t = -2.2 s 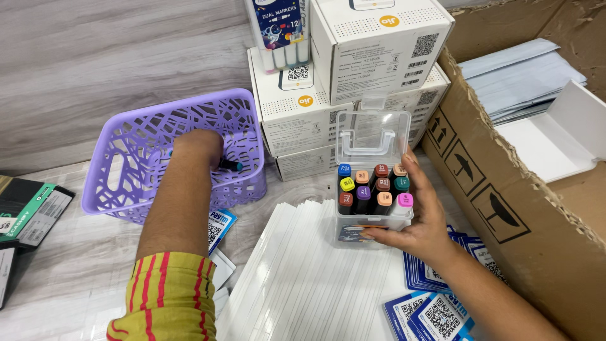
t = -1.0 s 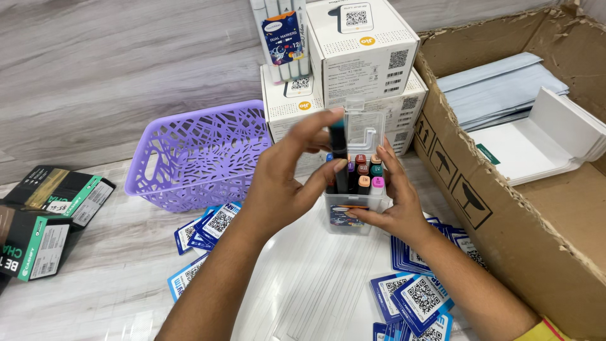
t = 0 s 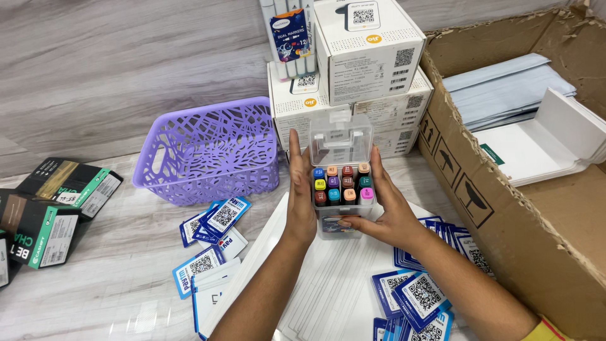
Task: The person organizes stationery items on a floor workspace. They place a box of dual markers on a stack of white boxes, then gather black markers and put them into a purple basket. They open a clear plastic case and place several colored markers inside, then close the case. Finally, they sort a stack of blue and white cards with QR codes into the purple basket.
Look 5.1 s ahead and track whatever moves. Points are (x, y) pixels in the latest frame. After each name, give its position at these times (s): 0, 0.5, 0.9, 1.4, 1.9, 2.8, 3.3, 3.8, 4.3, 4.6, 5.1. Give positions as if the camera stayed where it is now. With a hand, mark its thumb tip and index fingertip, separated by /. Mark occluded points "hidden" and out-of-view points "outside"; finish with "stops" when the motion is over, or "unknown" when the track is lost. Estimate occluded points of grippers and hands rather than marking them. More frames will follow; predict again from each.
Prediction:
clear plastic marker case: (343, 195) (335, 198) (333, 198) (326, 195) (330, 193) (339, 203) (342, 204) (335, 203) (333, 196) (310, 180) (280, 173)
left hand: (295, 173)/(292, 132) (316, 182)/(315, 148) (323, 203)/(322, 168) (323, 216)/(325, 182) (346, 219)/(330, 182) (345, 230)/(323, 173) (350, 239)/(306, 172) (351, 240)/(301, 178) (352, 263)/(295, 184) (336, 245)/(289, 187) (300, 224)/(279, 180)
right hand: (343, 223)/(377, 148) (359, 202)/(371, 152) (359, 205)/(375, 151) (365, 225)/(368, 158) (353, 216)/(373, 163) (352, 224)/(376, 156) (349, 222)/(363, 173) (340, 224)/(364, 173) (353, 196)/(354, 172) (330, 184)/(342, 153) (308, 202)/(328, 158)

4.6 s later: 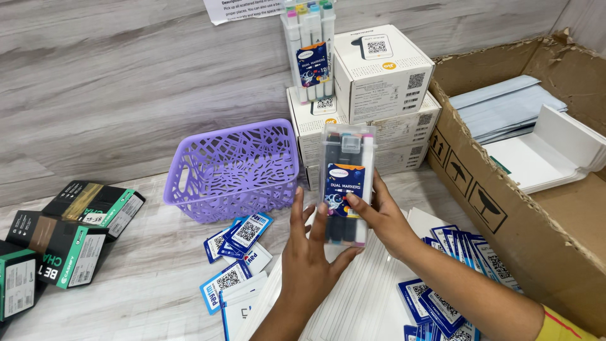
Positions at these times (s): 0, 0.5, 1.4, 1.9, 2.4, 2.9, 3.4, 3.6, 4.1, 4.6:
clear plastic marker case: (347, 188) (321, 182) (248, 184) (178, 171) (63, 204) (87, 194) hidden hidden hidden hidden
stack of blue and white QR cards: (469, 254) (469, 254) (469, 254) (469, 254) (469, 254) (469, 254) (443, 260) (445, 263) (437, 239) (432, 233)
stack of blue and white QR cards: (441, 307) (441, 307) (441, 307) (441, 307) (441, 307) (441, 307) (441, 307) (440, 295) (392, 227) (380, 250)
stack of blue and white QR cards: hidden hidden hidden hidden hidden hidden (445, 340) (425, 323) (382, 285) (379, 275)
left hand: (362, 252)/(319, 199) (327, 234)/(310, 193) (266, 244)/(248, 194) (222, 212)/(183, 183) (86, 217)/(70, 216) (210, 216)/(203, 205) outside/(426, 303) outside (400, 299)/(424, 263) (486, 290)/(469, 220)
right hand: (353, 196)/(360, 169) (335, 213)/(348, 173) (288, 214)/(281, 187) (284, 218)/(277, 187) (287, 219)/(280, 187) (324, 237)/(317, 198) (398, 241)/(399, 209) (404, 234)/(409, 207) (418, 223)/(418, 199) (474, 198)/(446, 182)

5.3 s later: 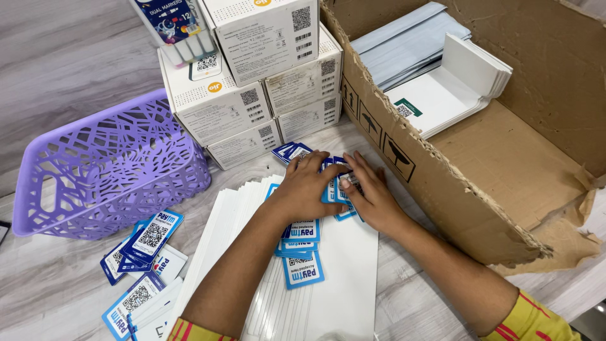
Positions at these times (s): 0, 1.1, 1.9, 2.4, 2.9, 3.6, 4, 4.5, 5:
stack of blue and white QR cards: (339, 186) (322, 184) (272, 213) (280, 215) (273, 216) (282, 207) (281, 209) (116, 143) (175, 168)
left hand: (343, 214)/(345, 165) (318, 185)/(308, 152) (271, 218)/(255, 204) (273, 225)/(255, 186) (276, 224)/(261, 188) (285, 217)/(276, 185) (280, 229)/(268, 188) (135, 170)/(94, 131) (167, 179)/(160, 159)
right hand: (345, 183)/(348, 156) (328, 184)/(345, 140) (279, 216)/(274, 169) (290, 216)/(284, 195) (283, 220)/(276, 199) (296, 213)/(292, 171) (295, 209)/(294, 171) (284, 235)/(270, 217) (281, 238)/(270, 222)

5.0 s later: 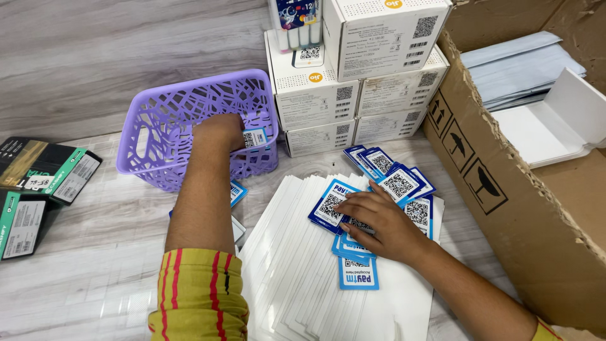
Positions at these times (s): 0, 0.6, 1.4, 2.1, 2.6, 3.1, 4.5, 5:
stack of blue and white QR cards: (334, 206) (335, 202) (330, 205) (306, 195) (298, 182) (325, 224) (333, 213) (343, 206)
left hand: (241, 147)/(238, 127) (353, 223)/(326, 181) (332, 226)/(326, 192) (308, 216)/(306, 185) (285, 189)/(247, 147) (319, 206)/(322, 180) (331, 217)/(317, 195) (336, 231)/(340, 184)
right hand: (343, 230)/(336, 212) (375, 186)/(392, 153) (367, 247)/(357, 192) (359, 223)/(353, 193) (357, 243)/(351, 187) (358, 264)/(342, 195) (346, 225)/(338, 195) (347, 216)/(348, 178)

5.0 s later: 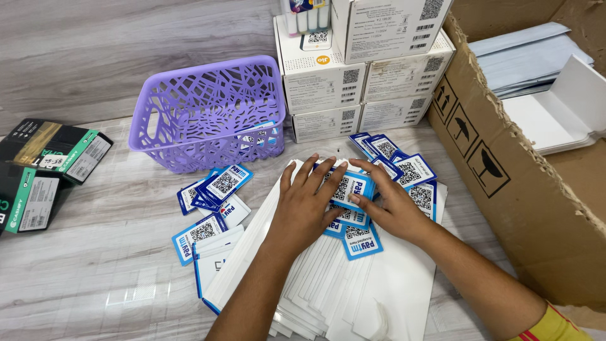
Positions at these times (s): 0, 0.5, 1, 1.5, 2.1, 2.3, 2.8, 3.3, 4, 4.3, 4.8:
stack of blue and white QR cards: (347, 188) (279, 117) (258, 125) (256, 137) stops
stack of blue and white QR cards: (352, 228) (345, 214) (341, 204) (338, 208) (334, 217) (328, 210) (326, 208) (328, 213) (316, 206) (316, 196) (322, 182)
left hand: (340, 213)/(344, 165) (285, 146)/(273, 97) (253, 132)/(255, 118) (265, 85)/(250, 72) (341, 226)/(323, 175) (326, 219)/(321, 175) (331, 208)/(311, 175) (331, 213)/(311, 178) (314, 213)/(299, 166) (315, 205)/(285, 158) (328, 193)/(293, 172)
right hand: (351, 199)/(352, 162) (342, 212)/(344, 167) (337, 220)/(330, 192) (338, 220)/(331, 193) (356, 236)/(343, 187) (354, 224)/(346, 186) (343, 229)/(342, 184) (353, 237)/(343, 183) (338, 239)/(331, 189) (340, 221)/(341, 172) (361, 187)/(366, 158)

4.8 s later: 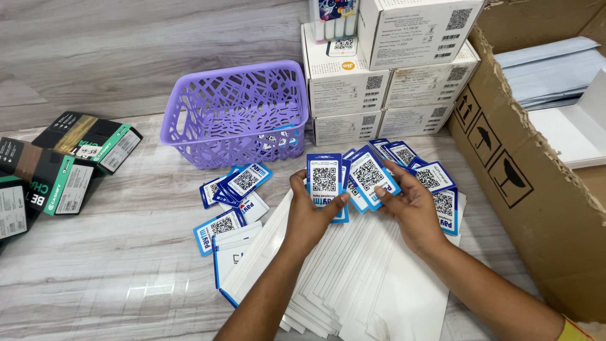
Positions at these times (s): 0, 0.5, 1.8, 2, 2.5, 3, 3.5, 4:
stack of blue and white QR cards: (345, 180) (338, 185) (353, 206) (349, 207) (364, 185) (355, 184) (348, 184) (273, 117)
left hand: (346, 194)/(313, 173) (350, 197)/(326, 161) (350, 216)/(353, 182) (351, 216)/(348, 166) (346, 196)/(329, 161) (349, 188)/(334, 173) (364, 188)/(333, 152) (271, 130)/(274, 102)
right hand: (379, 191)/(385, 163) (359, 214)/(358, 186) (363, 217)/(359, 177) (359, 218)/(356, 180) (378, 191)/(382, 161) (371, 206)/(371, 188) (358, 226)/(361, 189) (343, 243)/(334, 214)

